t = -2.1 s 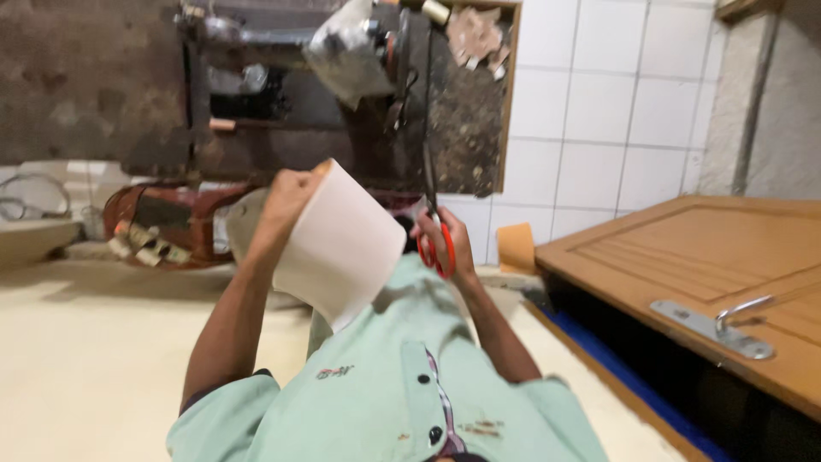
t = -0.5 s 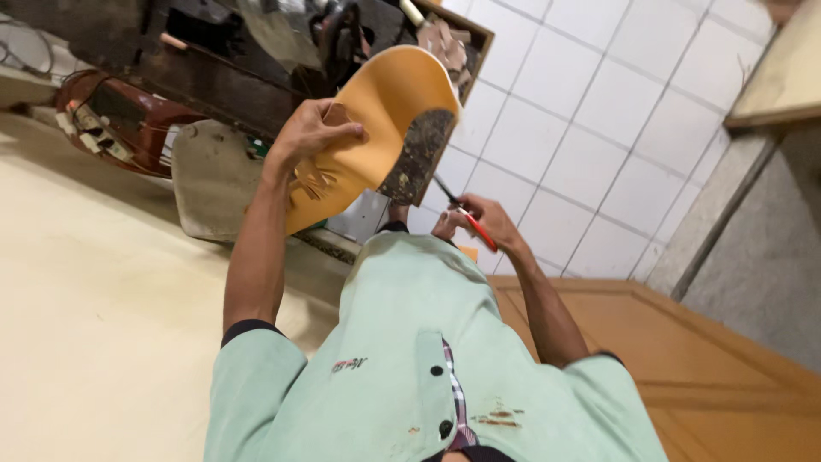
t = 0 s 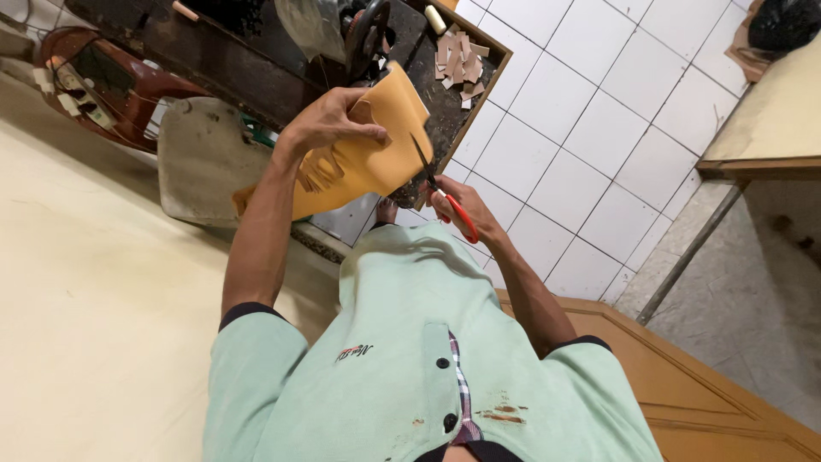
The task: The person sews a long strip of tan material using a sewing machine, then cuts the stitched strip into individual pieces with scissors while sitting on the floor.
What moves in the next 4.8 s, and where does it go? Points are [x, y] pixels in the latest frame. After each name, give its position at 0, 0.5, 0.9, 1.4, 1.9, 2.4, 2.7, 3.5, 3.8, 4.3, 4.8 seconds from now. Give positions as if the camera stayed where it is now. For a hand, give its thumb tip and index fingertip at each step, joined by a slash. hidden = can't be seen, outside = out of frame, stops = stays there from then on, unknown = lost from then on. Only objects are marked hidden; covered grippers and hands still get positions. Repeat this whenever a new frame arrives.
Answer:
red-handled scissors: [437, 189] [441, 191] [443, 182] [448, 185] [493, 155] [478, 158] [521, 164] [580, 227] [653, 220] [644, 116] [496, 273]
tan strip with stitched brown pieces: [359, 157] [362, 161] [370, 151] [378, 166] [375, 181] [365, 201] [329, 226] [476, 251] [555, 240] [538, 195] [551, 306]
tan offcut with white backing: hidden hidden hidden hidden [442, 110] [440, 139] [478, 147] [471, 229] [512, 212] [564, 99] [491, 256]
left hand: [383, 134]/[392, 108] [394, 145]/[407, 107] [397, 134]/[410, 89] [414, 152]/[432, 108] [418, 159]/[424, 136] [430, 200]/[432, 192] [323, 205]/[323, 182] [521, 234]/[518, 229] [635, 243]/[629, 220] [531, 202]/[523, 217] [553, 288]/[555, 296]
right hand: [433, 193]/[426, 195] [434, 194]/[437, 209] [438, 183]/[433, 196] [440, 179]/[437, 193] [487, 151]/[476, 173] [452, 150]/[468, 152] [492, 162]/[504, 158] [556, 250]/[565, 214] [637, 240]/[637, 207] [622, 134]/[631, 115] [541, 278]/[510, 283]

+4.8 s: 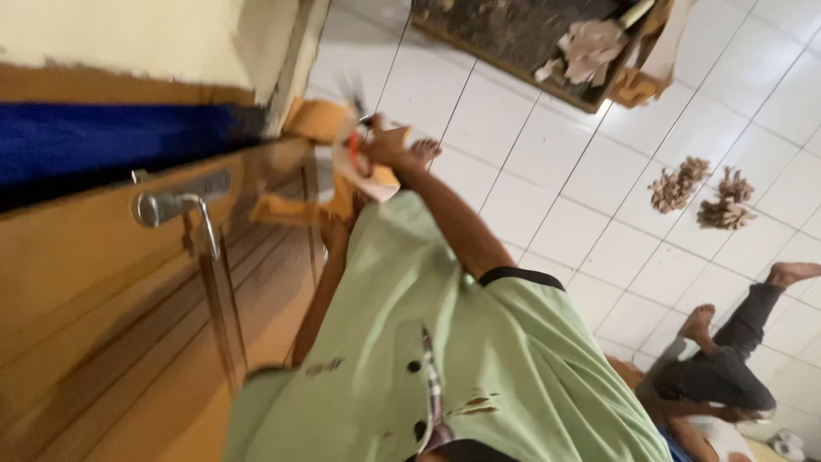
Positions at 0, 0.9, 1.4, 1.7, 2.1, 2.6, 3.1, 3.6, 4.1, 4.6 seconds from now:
red-handled scissors: [355, 126] [525, 184] [738, 297] [767, 287] [750, 252] [778, 215] [817, 219] outside outside outside
tan strip with stitched brown pieces: [327, 205] [500, 168] [684, 216] [730, 199] [756, 152] [808, 110] outside outside outside outside
tan offcut with white backing: [363, 160] [333, 121] [333, 121] [333, 121] hidden hidden hidden hidden hidden hidden
left hand: [348, 203]/[339, 209] [478, 189]/[481, 171] [605, 166]/[592, 154] [676, 129]/[666, 115] [749, 78]/[742, 64] [807, 41]/[800, 26] outside outside outside outside
right hand: [359, 180]/[346, 147] [517, 177]/[530, 174] [760, 282]/[755, 291] [801, 271]/[787, 277] [798, 237]/[774, 240] outside/[801, 200] outside outside outside outside

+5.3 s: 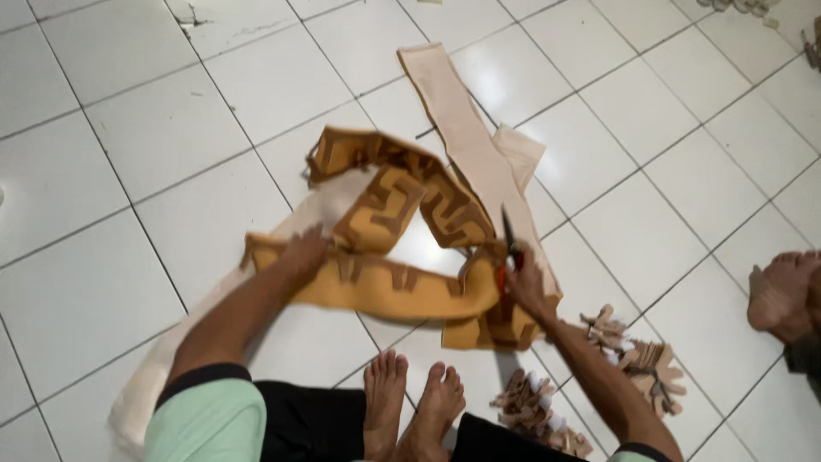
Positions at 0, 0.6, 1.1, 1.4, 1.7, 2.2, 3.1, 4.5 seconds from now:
red-handled scissors: [512, 257] [727, 280] [646, 287] [511, 314] [494, 315] [480, 317] stops
tan strip with stitched brown pieces: [382, 285] [504, 241] [485, 237] [445, 273] [443, 270] [428, 264] [404, 272] [404, 272]
left hand: [331, 260]/[336, 231] [360, 213]/[340, 187] [378, 219]/[379, 204] [379, 273]/[365, 257] [372, 232]/[357, 221] [371, 259]/[359, 232] [386, 335]/[385, 322] [236, 339]/[224, 330]
right hand: [492, 248]/[510, 237] [693, 300]/[730, 310] [678, 286]/[698, 281] [508, 322]/[527, 308] [492, 325]/[514, 301] [615, 426]/[624, 422] [554, 383]/[576, 382] [514, 413]/[544, 399]

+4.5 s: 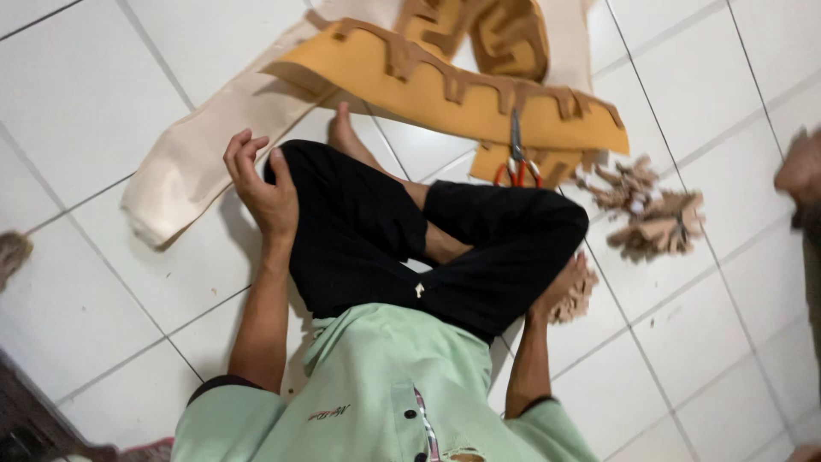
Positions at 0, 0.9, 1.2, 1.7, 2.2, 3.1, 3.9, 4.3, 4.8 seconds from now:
tied stack of brown cut pieces: [661, 225] [661, 225] [661, 225] [661, 225] [676, 240] [625, 420] stops
bunch of small brown pieces with white tags: [621, 187] [621, 187] [621, 187] [621, 187] [621, 187] [637, 190] [645, 360] [644, 341] [644, 341]
pile of loose small brown pieces: [572, 290] [576, 294] [576, 307] [574, 383] [558, 372] stops
left hand: [277, 142]/[264, 131] [255, 199]/[252, 192] [256, 198]/[256, 190] [260, 198]/[259, 193] [263, 201]/[261, 195] [255, 203]/[255, 198] [294, 189]/[295, 182] [323, 162]/[318, 161] [400, 63]/[391, 42]
right hand: [544, 245]/[575, 234] [526, 212]/[557, 200] [542, 246]/[566, 232] [567, 325]/[607, 333] [660, 232]/[705, 244] [623, 174]/[682, 168] [640, 305]/[665, 311] [588, 176]/[601, 172] [629, 260]/[637, 259]

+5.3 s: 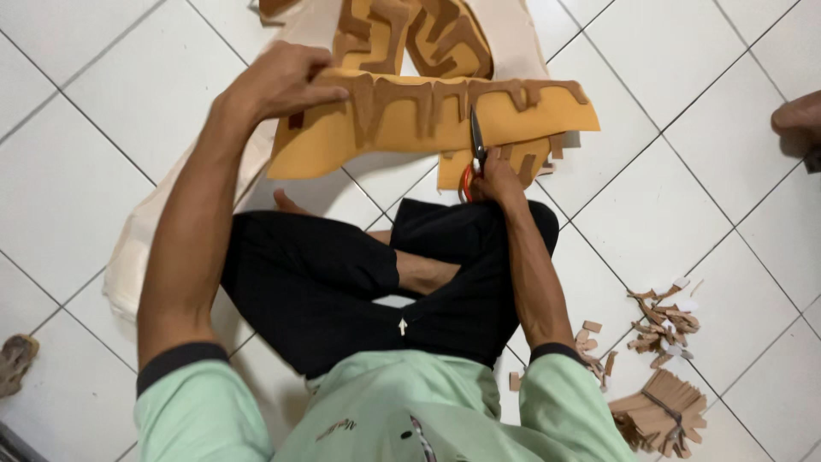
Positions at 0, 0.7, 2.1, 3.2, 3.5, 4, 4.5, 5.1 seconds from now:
red-handled scissors: [478, 159] [552, 246] [680, 164] [438, 258] [419, 258] [422, 257] [432, 280] [438, 273]
tan strip with stitched brown pieces: [423, 113] [477, 277] [587, 84] [329, 145] [337, 131] [371, 156] [373, 155] [388, 179]
heap of long tan and cream strips: [391, 36] [402, 42] [109, 227] [137, 204] stops
left hand: [347, 96]/[324, 84] [505, 108]/[517, 87] [181, 202]/[163, 195] [340, 191]/[337, 166] [341, 182]/[334, 152] [369, 201]/[368, 174] [389, 207]/[381, 179] [389, 214]/[390, 194]
right hand: [463, 170]/[483, 133] [518, 256]/[531, 244] [675, 86]/[709, 84] [430, 260]/[419, 263] [409, 263]/[399, 256] [416, 259]/[403, 267] [437, 277]/[417, 290] [437, 276]/[419, 270]

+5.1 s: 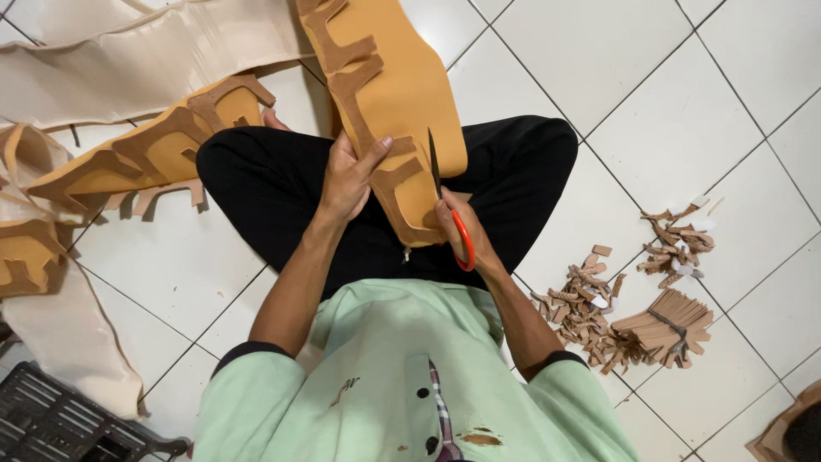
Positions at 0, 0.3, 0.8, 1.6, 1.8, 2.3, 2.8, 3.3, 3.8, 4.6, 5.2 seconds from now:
red-handled scissors: [441, 201] [439, 202] [436, 189] [431, 190] [434, 200] [428, 196] [433, 191] [432, 188] [412, 176] [405, 194] [399, 185]
tan strip with stitched brown pieces: [381, 96] [383, 108] [380, 94] [382, 112] [383, 118] [389, 136] [391, 140] [388, 153] [378, 162] [360, 199] [345, 211]
left hand: [384, 137]/[384, 115] [389, 157]/[389, 137] [387, 142]/[386, 119] [368, 141]/[380, 123] [371, 129]/[366, 101] [361, 116]/[375, 104] [366, 124]/[383, 108] [366, 138]/[381, 119] [356, 146]/[344, 111] [330, 129]/[316, 88] [313, 109]/[339, 96]
right hand: [440, 202]/[421, 199] [435, 200]/[420, 198] [430, 189]/[425, 196] [425, 193]/[430, 224] [425, 198]/[431, 225] [423, 196]/[415, 212] [418, 187]/[424, 211] [419, 187]/[418, 205] [411, 182]/[400, 184] [402, 201]/[396, 206] [395, 188]/[396, 210]

